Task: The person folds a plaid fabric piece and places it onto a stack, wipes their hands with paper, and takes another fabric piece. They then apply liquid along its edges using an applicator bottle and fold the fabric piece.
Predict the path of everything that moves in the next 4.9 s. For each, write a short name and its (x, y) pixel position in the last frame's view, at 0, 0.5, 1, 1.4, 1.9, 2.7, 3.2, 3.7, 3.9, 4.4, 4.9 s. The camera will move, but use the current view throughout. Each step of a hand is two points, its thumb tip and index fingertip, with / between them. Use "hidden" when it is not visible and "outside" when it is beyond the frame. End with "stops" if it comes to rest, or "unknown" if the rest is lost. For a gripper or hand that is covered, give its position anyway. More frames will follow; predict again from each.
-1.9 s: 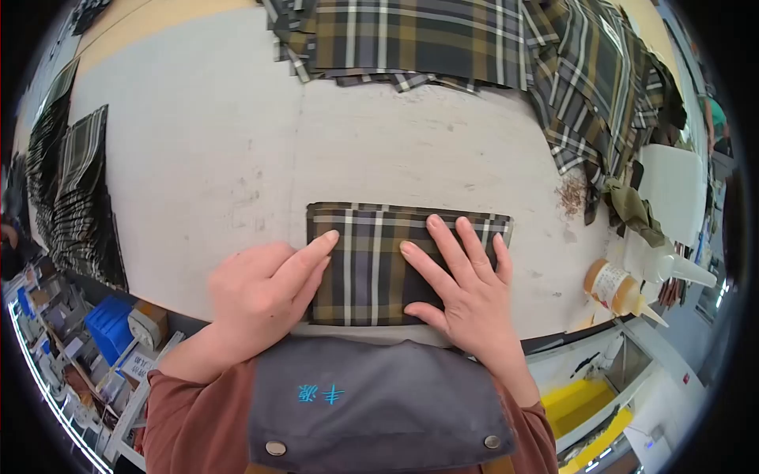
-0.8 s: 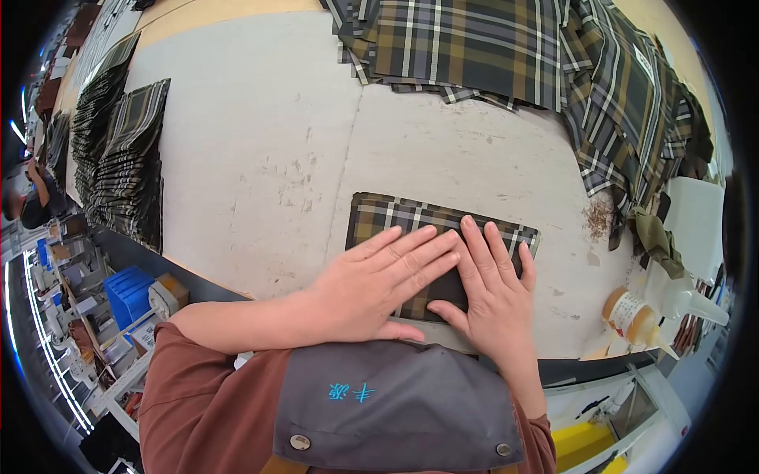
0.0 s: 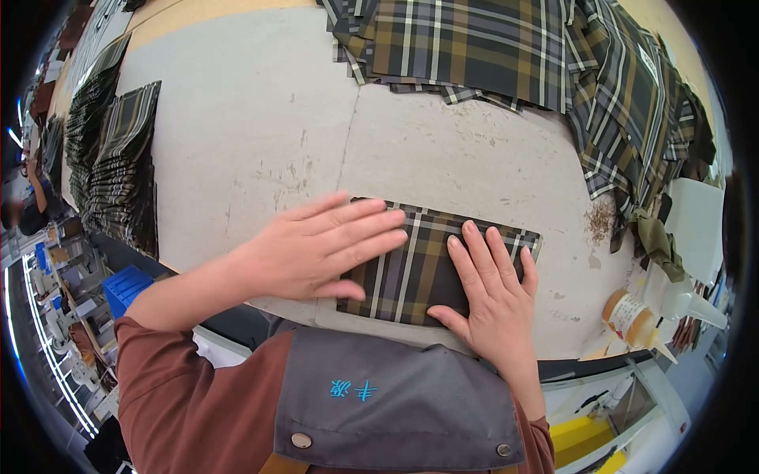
folded plaid fabric piece: (439, 265) (436, 267) (445, 268) (444, 268) (423, 270) (408, 272) (407, 272) (403, 270) (403, 270) (405, 265) (386, 211)
left hand: (361, 298)/(394, 235) (363, 246)/(375, 196) (390, 292)/(413, 255) (385, 283)/(413, 255) (352, 235)/(350, 200) (351, 217)/(378, 176) (349, 218)/(379, 176) (350, 223)/(379, 189) (352, 223)/(379, 189) (346, 220)/(370, 189) (310, 190)/(333, 138)
right hand: (429, 310)/(453, 242) (432, 315)/(451, 244) (435, 313)/(455, 245) (457, 308)/(488, 243) (434, 285)/(458, 221) (382, 237)/(381, 224) (384, 237)/(386, 233) (376, 240)/(370, 228) (375, 242)/(368, 228) (382, 251)/(375, 245) (360, 283)/(346, 225)

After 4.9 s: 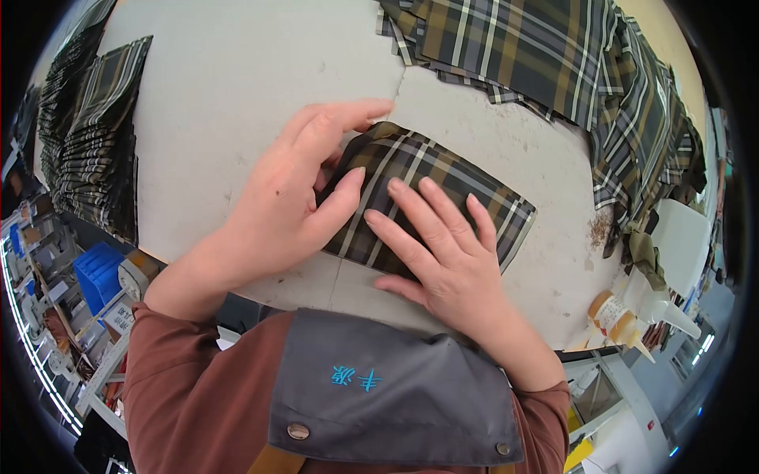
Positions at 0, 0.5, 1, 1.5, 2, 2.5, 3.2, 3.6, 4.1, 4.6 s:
folded plaid fabric piece: (427, 207) (424, 206) (425, 201) (423, 202) (425, 199) (434, 206) (446, 220) (448, 221) (452, 232) (442, 240)
left hand: (344, 178)/(385, 123) (343, 172)/(362, 112) (345, 153)/(353, 111) (337, 257)/(368, 207) (336, 189)/(338, 126) (339, 194)/(348, 138) (440, 282)/(490, 207) (442, 249)/(444, 158) (404, 210)/(380, 111) (448, 311)/(479, 264)
right hand: (382, 279)/(377, 218) (401, 282)/(383, 233) (379, 264)/(379, 174) (376, 254)/(385, 161) (372, 255)/(383, 161) (378, 255)/(399, 156) (466, 263)/(529, 204) (470, 266)/(534, 210) (476, 267)/(540, 213) (481, 307)/(492, 296)

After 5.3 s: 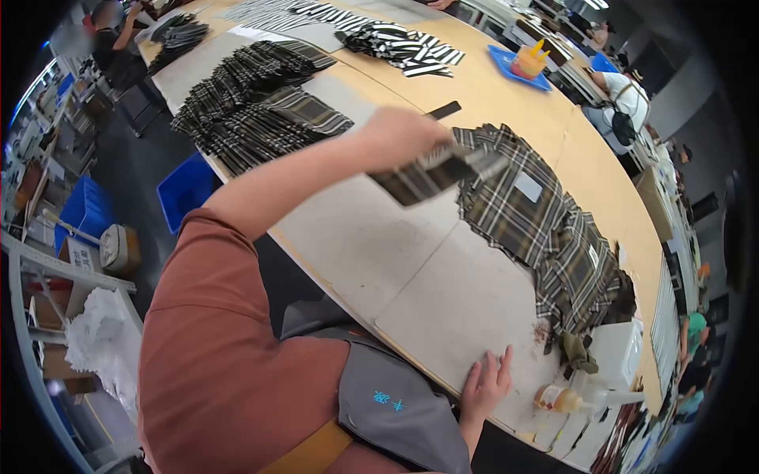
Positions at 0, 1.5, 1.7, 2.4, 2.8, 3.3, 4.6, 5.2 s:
left hand: (432, 144)/(438, 145) (503, 416)/(510, 434) (500, 424)/(508, 440) (490, 424)/(495, 431) (487, 421)/(491, 429) (487, 422)/(490, 428) (491, 423)/(494, 430) outside
right hand: (478, 367)/(492, 354) outside outside outside outside outside (455, 432)/(461, 430) (404, 448)/(410, 447)

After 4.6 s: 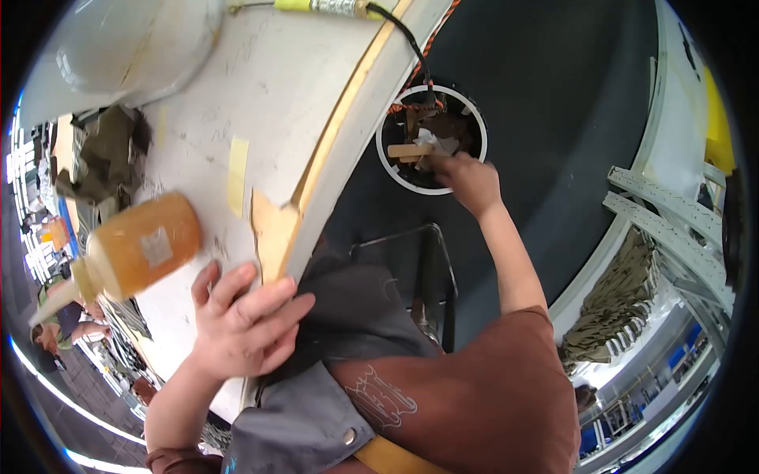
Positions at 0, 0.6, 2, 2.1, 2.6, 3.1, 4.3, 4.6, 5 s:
left hand: (280, 326)/(300, 308) outside (329, 376)/(329, 356) (335, 429)/(335, 402) outside/(231, 461) outside unknown
right hand: (442, 176)/(441, 158) (458, 276)/(462, 261) outside/(217, 457) outside/(230, 444) (282, 464)/(276, 433) outside/(279, 469) outside outside outside

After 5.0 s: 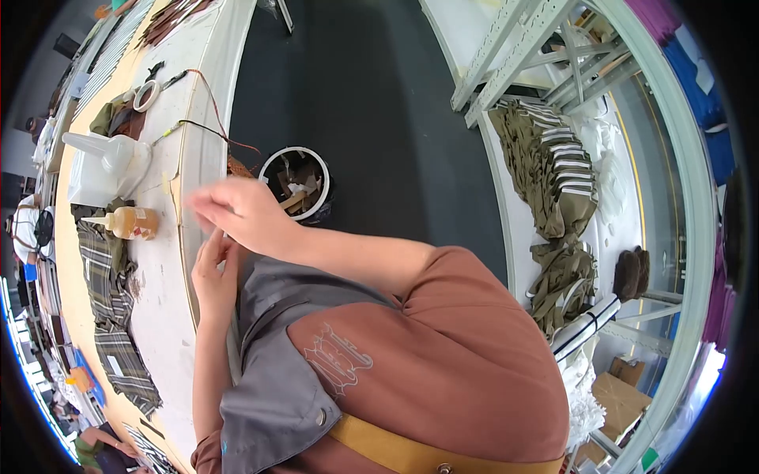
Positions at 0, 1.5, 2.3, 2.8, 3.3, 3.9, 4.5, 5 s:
left hand: (231, 248)/(229, 234) (168, 295)/(155, 275) (183, 306)/(156, 280) (188, 310)/(158, 282) (194, 311)/(156, 281) (192, 312)/(151, 285) (201, 310)/(162, 279) (197, 307)/(160, 280)
right hand: (203, 216)/(191, 203) (182, 262)/(172, 258) (186, 282)/(176, 280) (193, 275)/(180, 277) (191, 275)/(180, 277) (185, 275)/(191, 272) (194, 279)/(181, 281) (203, 286)/(199, 281)

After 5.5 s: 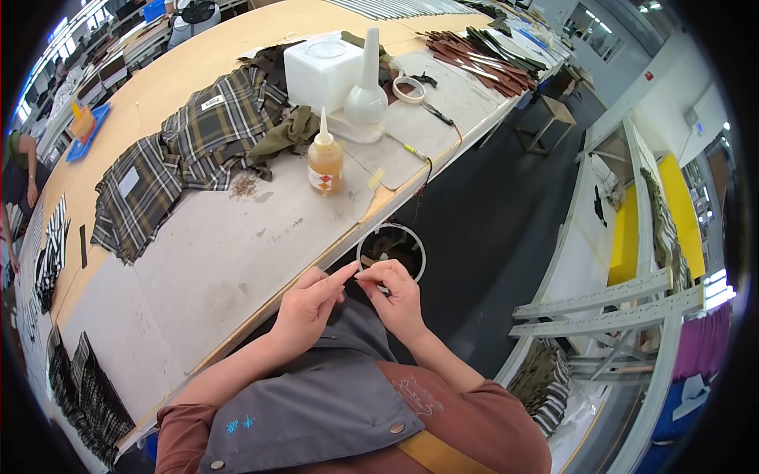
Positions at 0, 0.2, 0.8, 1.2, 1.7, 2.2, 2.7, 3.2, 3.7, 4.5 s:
left hand: (336, 294)/(355, 266) (339, 285)/(363, 258) (332, 239)/(338, 210) (406, 260)/(400, 204) (416, 314)/(435, 289) (364, 227)/(398, 218) (413, 314)/(434, 290) (383, 244)/(391, 250) (340, 312)/(353, 285) (134, 470)/(143, 451)
right hand: (362, 282)/(360, 274) (368, 278)/(364, 268) (392, 260)/(361, 235) (392, 265)/(398, 215) (388, 213)/(348, 210) (363, 308)/(358, 259) (399, 241)/(374, 227) (405, 316)/(429, 248) (364, 304)/(373, 275) (344, 296)/(338, 291)

